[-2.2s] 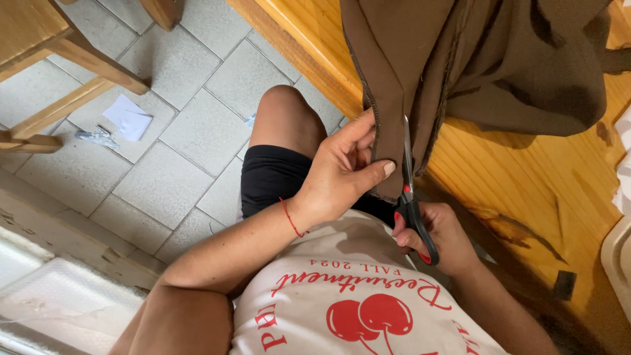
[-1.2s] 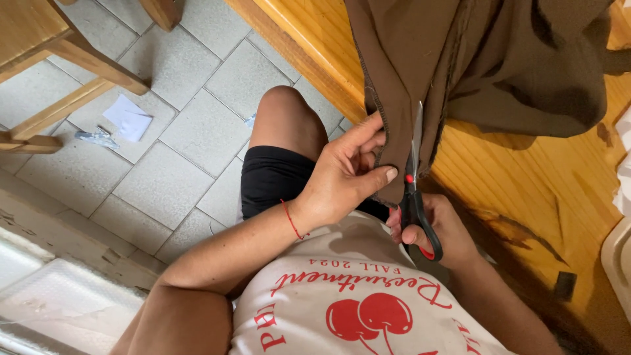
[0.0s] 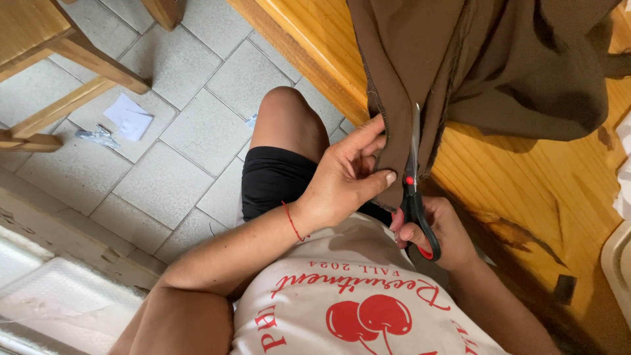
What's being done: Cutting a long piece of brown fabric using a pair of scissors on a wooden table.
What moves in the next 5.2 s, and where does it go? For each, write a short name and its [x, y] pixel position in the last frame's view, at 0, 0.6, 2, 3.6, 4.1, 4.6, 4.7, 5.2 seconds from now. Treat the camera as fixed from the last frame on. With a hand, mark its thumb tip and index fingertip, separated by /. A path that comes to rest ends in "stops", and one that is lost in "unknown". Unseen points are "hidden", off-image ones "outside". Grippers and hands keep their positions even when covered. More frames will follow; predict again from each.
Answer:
brown fabric: [475, 66] [477, 66] [480, 64] [472, 53] outside [529, 79] [493, 79] [473, 105]
black and red scissors: [410, 182] [411, 185] [416, 178] outside [559, 10] outside outside [617, 159]
left hand: [386, 177]/[385, 116] [391, 179]/[388, 110] [392, 149]/[387, 113] [428, 51]/[433, 51] outside [416, 131]/[416, 128] [402, 130]/[389, 144] [413, 178]/[375, 177]
right hand: [397, 234]/[396, 229] [397, 236]/[398, 232] [400, 229]/[402, 222] outside outside/[627, 24] outside outside/[624, 30] [608, 261]/[488, 169]

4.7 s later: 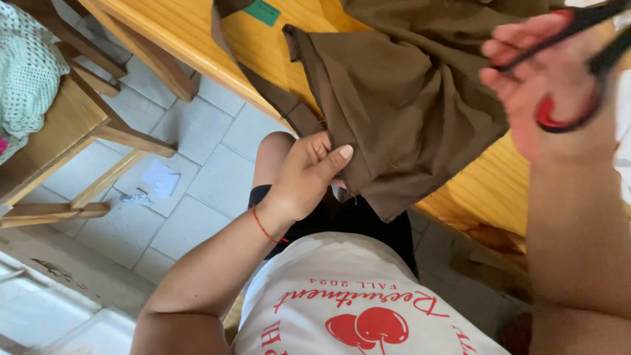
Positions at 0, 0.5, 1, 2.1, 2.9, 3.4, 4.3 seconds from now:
brown fabric: [414, 94] [402, 118] [406, 130] [416, 126] [417, 122] [417, 121] [410, 120]
black and red scissors: [596, 44] [521, 142] [412, 257] [388, 227] [387, 227] [388, 222] [391, 224]
left hand: [349, 149]/[343, 162] [368, 189]/[338, 193] [342, 180]/[346, 200] [360, 200]/[357, 203] [366, 204]/[366, 199] [367, 207]/[368, 201] [365, 187]/[363, 191]
right hand: [562, 40]/[525, 31] [523, 234]/[437, 171] [434, 318]/[421, 303] [387, 282]/[391, 264] [379, 274]/[393, 267] [382, 275]/[389, 263] [383, 271]/[399, 269]

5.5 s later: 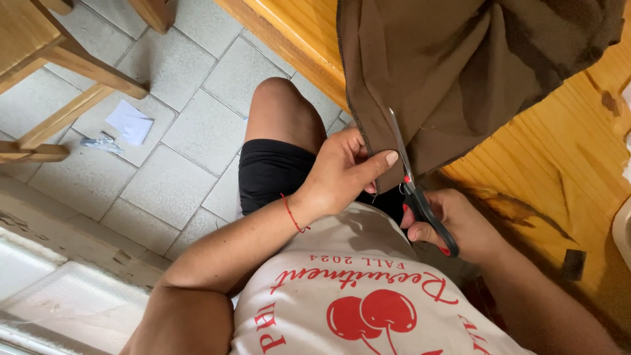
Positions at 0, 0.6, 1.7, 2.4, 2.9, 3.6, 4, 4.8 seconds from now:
brown fabric: [463, 65] [463, 56] [466, 54] [464, 53] stops
black and red scissors: [407, 181] [406, 183] [406, 171] [405, 174] [404, 174] [401, 168] [402, 170] [400, 163]
left hand: [391, 158]/[391, 157] [389, 155]/[389, 155] [382, 132]/[383, 138] [381, 135]/[383, 140] [383, 136]/[386, 140] [384, 139]/[387, 142] [372, 113]/[372, 126] [380, 119]/[379, 134]
right hand: [398, 233]/[410, 229] [396, 232]/[412, 233] [403, 227]/[414, 223] [400, 224]/[413, 225] [400, 226]/[409, 223] [393, 217]/[406, 223] [394, 217]/[410, 224] [394, 217]/[401, 211]

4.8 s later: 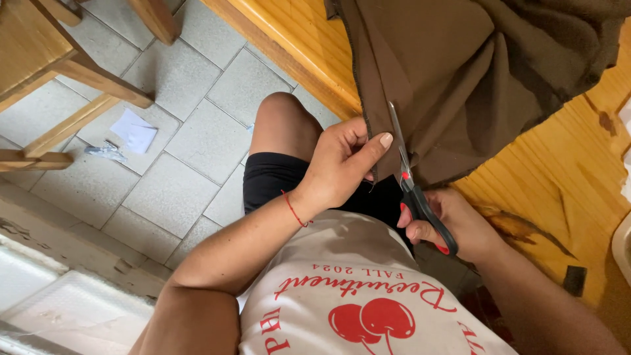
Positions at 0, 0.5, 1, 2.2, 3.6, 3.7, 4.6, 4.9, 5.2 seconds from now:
brown fabric: [471, 73] [471, 73] [475, 74] [479, 72] [483, 74] stops
left hand: [388, 138]/[387, 151] [389, 139]/[390, 150] [390, 141]/[393, 151] [380, 124]/[375, 142] [394, 140]/[383, 162] [392, 135]/[380, 157] [386, 133]/[382, 151] [390, 135]/[387, 152] [391, 135]/[387, 153]

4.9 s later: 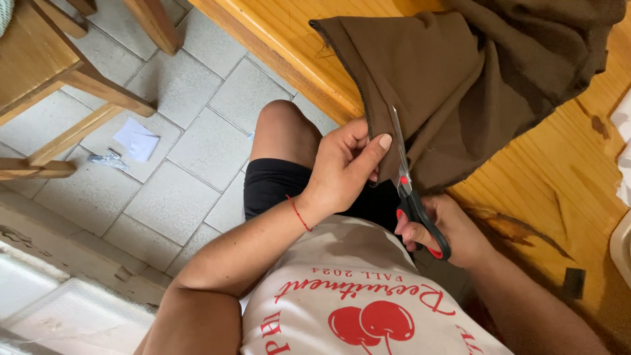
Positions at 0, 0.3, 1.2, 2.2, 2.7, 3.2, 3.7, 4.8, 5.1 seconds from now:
left hand: [386, 139]/[383, 156] [387, 139]/[383, 157] [385, 142]/[387, 153] [386, 145]/[387, 155] [372, 134]/[374, 149] [378, 141]/[376, 159] [383, 144]/[379, 164] stops
right hand: [396, 233]/[404, 237] [392, 232]/[404, 240] [402, 234]/[405, 224] [400, 231]/[413, 234] [405, 235]/[420, 236] [404, 237]/[412, 233] [403, 228]/[409, 222] stops

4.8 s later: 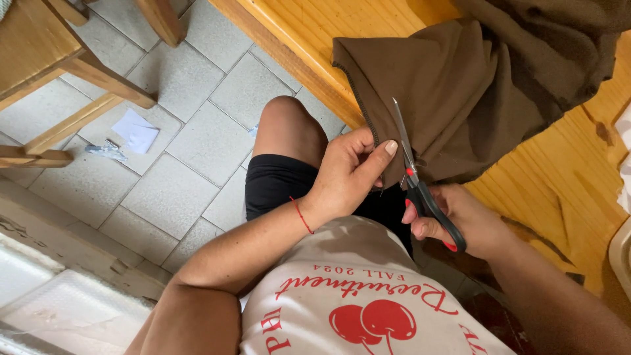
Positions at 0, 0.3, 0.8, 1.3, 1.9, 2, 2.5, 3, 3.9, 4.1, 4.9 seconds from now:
left hand: [393, 146]/[390, 164] [393, 146]/[388, 165] [393, 147]/[385, 168] [392, 147]/[385, 168] [375, 121]/[370, 140] [379, 127]/[375, 142] [382, 136]/[383, 142] [387, 142]/[391, 143] [385, 143]/[390, 143] [386, 145]/[391, 146] [389, 151]/[390, 157]
right hand: [408, 229]/[413, 223] [404, 227]/[412, 227] [408, 232]/[414, 225] [405, 225]/[416, 230] [409, 229]/[422, 229] [411, 230]/[424, 229] [411, 236]/[421, 234] [410, 225]/[420, 222] [411, 223]/[426, 225] [409, 226]/[423, 225] [408, 223]/[419, 221]

